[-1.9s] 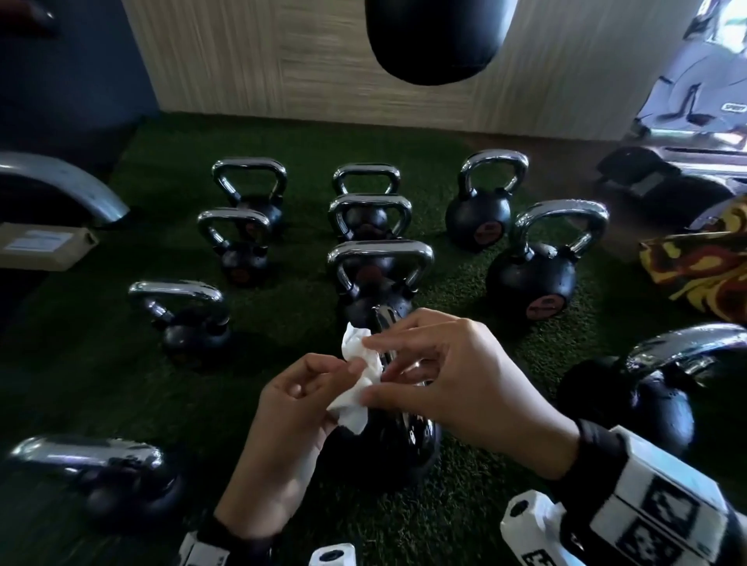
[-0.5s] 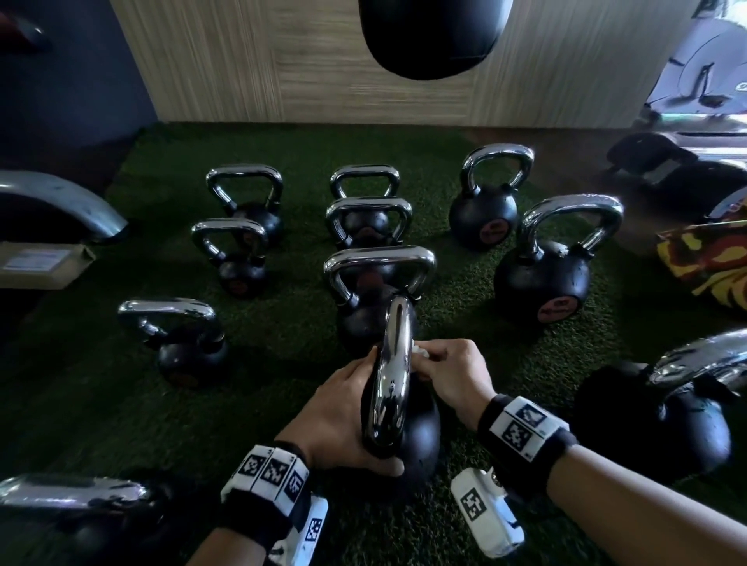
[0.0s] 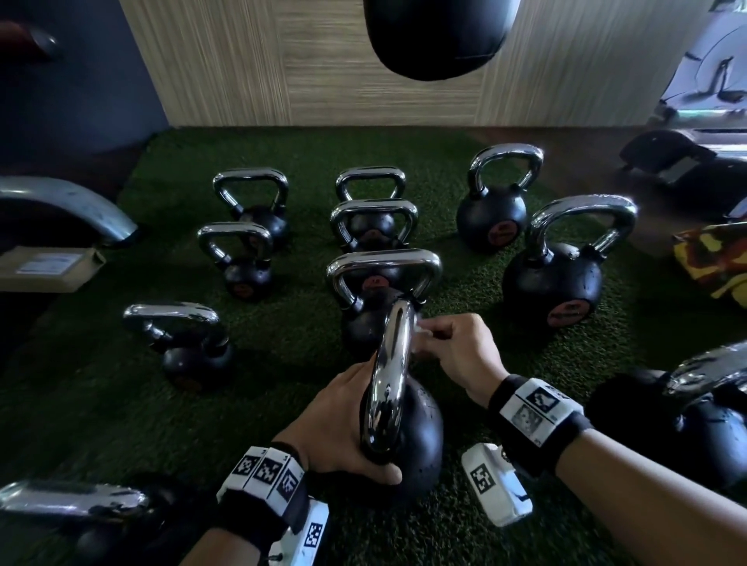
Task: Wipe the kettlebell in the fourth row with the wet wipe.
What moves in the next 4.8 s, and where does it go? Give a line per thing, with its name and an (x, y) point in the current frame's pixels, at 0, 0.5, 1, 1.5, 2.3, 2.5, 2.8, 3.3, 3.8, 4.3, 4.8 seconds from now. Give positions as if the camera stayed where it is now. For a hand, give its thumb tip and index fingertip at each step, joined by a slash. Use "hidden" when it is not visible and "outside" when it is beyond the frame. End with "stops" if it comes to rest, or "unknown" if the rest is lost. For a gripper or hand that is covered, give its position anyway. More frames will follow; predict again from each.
white wet wipe: (418, 333) (411, 303) (392, 353) (385, 413) (378, 464) (381, 468) (388, 422) (403, 364) (411, 347) (372, 370) (405, 370)
black kettlebell with chrome handle: (392, 415) (390, 407) (386, 403) (385, 405) (383, 430) stops
left hand: (402, 478)/(396, 364) (397, 462)/(400, 364) (394, 461)/(396, 368) (392, 460)/(394, 399) (386, 511)/(387, 386) (387, 508)/(386, 381) (388, 509)/(387, 379) (392, 505)/(387, 374) (389, 506)/(385, 376) (388, 508)/(382, 383) (433, 463)/(391, 374)
right hand: (405, 337)/(412, 324) (415, 314)/(410, 301) (397, 361)/(391, 343) (385, 419)/(392, 407) (375, 451)/(362, 453) (372, 448)/(364, 450) (391, 428)/(371, 407) (403, 375)/(387, 359) (395, 352)/(408, 352) (394, 377)/(404, 368) (412, 346)/(375, 331)

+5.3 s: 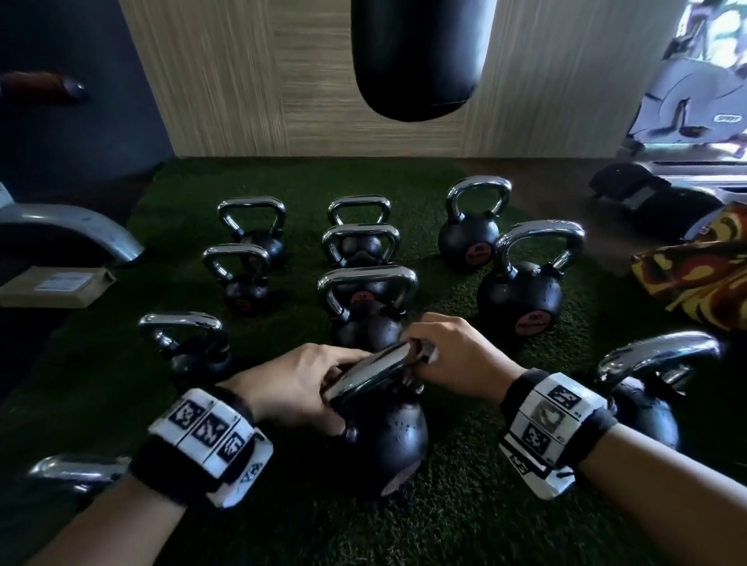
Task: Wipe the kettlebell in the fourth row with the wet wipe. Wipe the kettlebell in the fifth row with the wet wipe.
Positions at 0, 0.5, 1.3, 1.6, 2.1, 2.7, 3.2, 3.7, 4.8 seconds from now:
white wet wipe: (412, 364) (444, 361) outside outside outside (666, 309) (701, 330) (714, 389) (685, 369)
black kettlebell with chrome handle: (381, 418) (383, 416) (398, 404) stops
black kettlebell with chrome handle: (644, 391) (644, 391) (629, 400) (644, 393) (634, 398) (614, 401) (623, 400) (633, 400) (705, 389)
left hand: (346, 437)/(383, 366) (354, 398)/(339, 374) (637, 436)/(567, 380) (644, 374)/(560, 365) (596, 377)/(570, 391) (599, 373)/(574, 379) (601, 375)/(567, 378) (609, 373)/(579, 380) (670, 353)/(687, 351)
right hand: (411, 365)/(406, 356) (429, 380)/(433, 367) outside/(732, 374) outside/(743, 299) outside (697, 331)/(672, 310) (729, 364)/(702, 336) (718, 385)/(708, 369) outside/(746, 342)

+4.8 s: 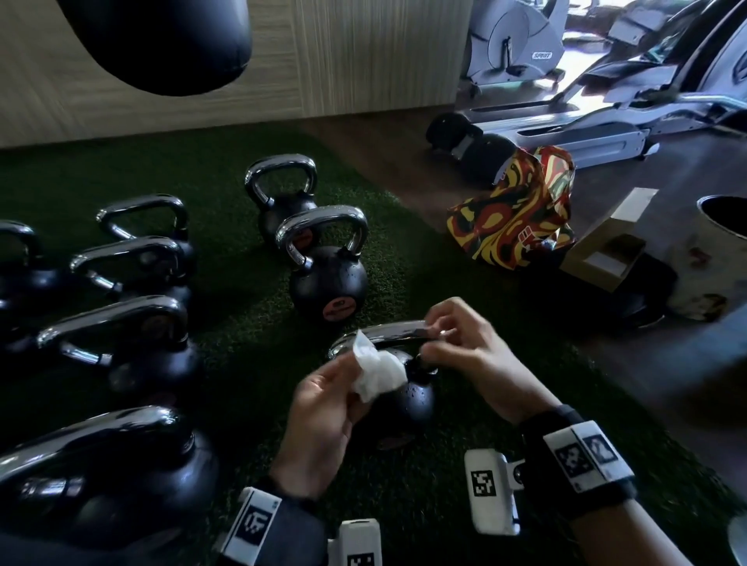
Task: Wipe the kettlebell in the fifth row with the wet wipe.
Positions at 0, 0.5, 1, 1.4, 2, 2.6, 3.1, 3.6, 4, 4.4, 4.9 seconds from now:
white wet wipe: (377, 369) (371, 322) (332, 354) (333, 389) (349, 343) (357, 322) (364, 307) (383, 340) (385, 409) (382, 409) (356, 335)
black kettlebell with chrome handle: (391, 385) (395, 381) (389, 382) (389, 381) (384, 379) (375, 370) (378, 373) (384, 368) (375, 376) stops
left hand: (364, 357)/(381, 350) (362, 319)/(365, 308) (322, 355)/(320, 341) (325, 385)/(341, 387) (354, 339)/(346, 368) (358, 325)/(363, 314) (360, 322)/(360, 298) (373, 361)/(371, 333) (384, 433)/(389, 392) (382, 433)/(382, 390) (343, 358)/(354, 347)
right hand: (419, 360)/(424, 331) (406, 365)/(414, 355) (405, 368)/(412, 357) (405, 370)/(415, 350) (418, 428)/(414, 416) (378, 392)/(386, 352) (378, 392)/(388, 352) (379, 402)/(391, 352) (375, 392)/(385, 356) (376, 388)/(385, 358) (363, 354)/(363, 317)

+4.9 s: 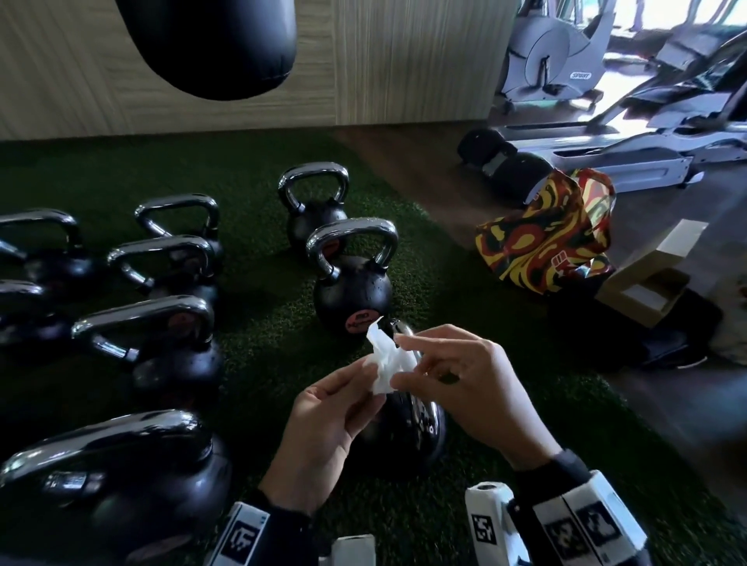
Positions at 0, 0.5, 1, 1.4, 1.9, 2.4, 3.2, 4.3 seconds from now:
white wet wipe: (389, 358) (432, 349) (459, 367) (436, 363) (424, 333) (417, 338) (393, 430) (405, 403)
left hand: (373, 381)/(385, 370) (369, 415)/(386, 371) (431, 444)/(383, 377) (399, 464)/(393, 365) (403, 463)/(391, 374) (398, 468)/(390, 372) (397, 457)/(387, 390) (398, 468)/(392, 381)
right hand: (396, 380)/(397, 340) (432, 353)/(433, 338) (464, 365)/(465, 354) (435, 364)/(434, 355) (417, 347)/(411, 339) (425, 348)/(421, 329) (392, 438)/(387, 418) (400, 400)/(386, 390)

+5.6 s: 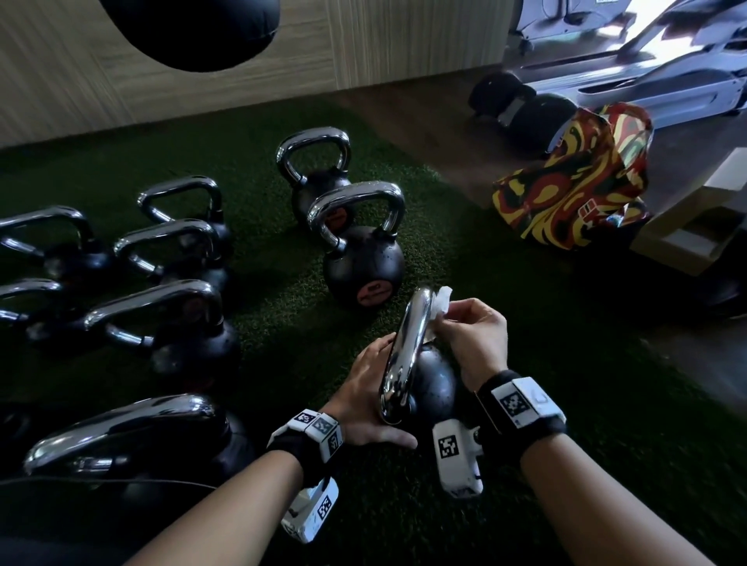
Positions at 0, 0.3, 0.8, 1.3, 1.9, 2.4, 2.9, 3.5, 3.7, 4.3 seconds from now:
white wet wipe: (439, 308) (440, 307) (445, 289) (429, 298) (461, 309) (399, 226) (398, 177) (368, 158) (358, 160) (371, 185)
left hand: (420, 440)/(406, 346) (418, 439)/(402, 344) (385, 396)/(397, 346) (416, 384)/(405, 346) (384, 368)/(422, 307) (303, 266)/(318, 246) (363, 246)/(334, 238) (357, 253)/(341, 243) (356, 252)/(341, 247) (355, 246)/(340, 240)
right hand: (428, 326)/(440, 317) (431, 309)/(439, 316) (453, 296)/(441, 277) (430, 309)/(410, 293) (450, 327)/(440, 300) (383, 239)/(379, 216) (394, 187)/(391, 169) (373, 158)/(358, 153) (354, 162)/(356, 159) (384, 183)/(365, 174)

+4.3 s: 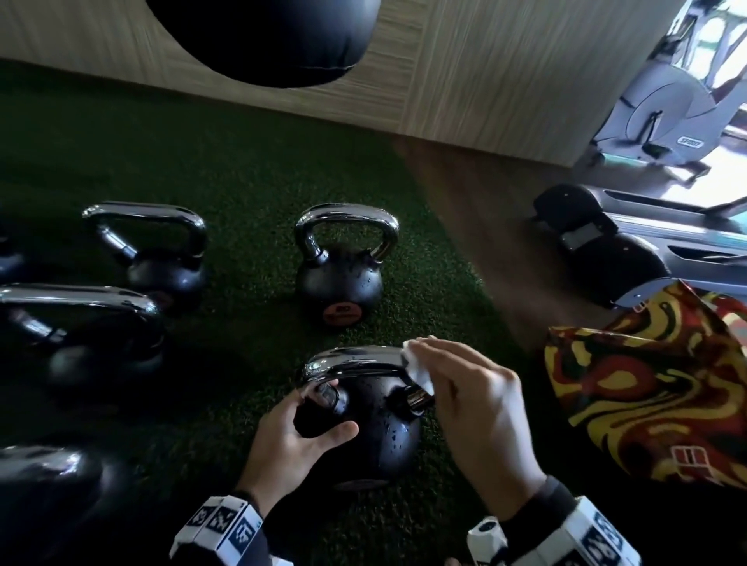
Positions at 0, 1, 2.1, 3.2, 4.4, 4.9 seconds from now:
white wet wipe: (417, 363) (437, 409) (365, 344) (303, 369) (356, 344) (359, 330)
black kettlebell with chrome handle: (362, 418) (366, 417) (372, 416) (366, 416) (370, 397) (365, 393)
left hand: (356, 432)/(338, 392) (360, 433)/(334, 401) (344, 330)/(359, 307) (300, 398)/(296, 367) (352, 347)/(353, 332) (354, 329)/(366, 316)
right hand: (436, 365)/(414, 343) (437, 403)/(426, 392) (435, 367)/(442, 325) (398, 410)/(407, 387) (405, 408)/(393, 390) (367, 406)/(383, 360)

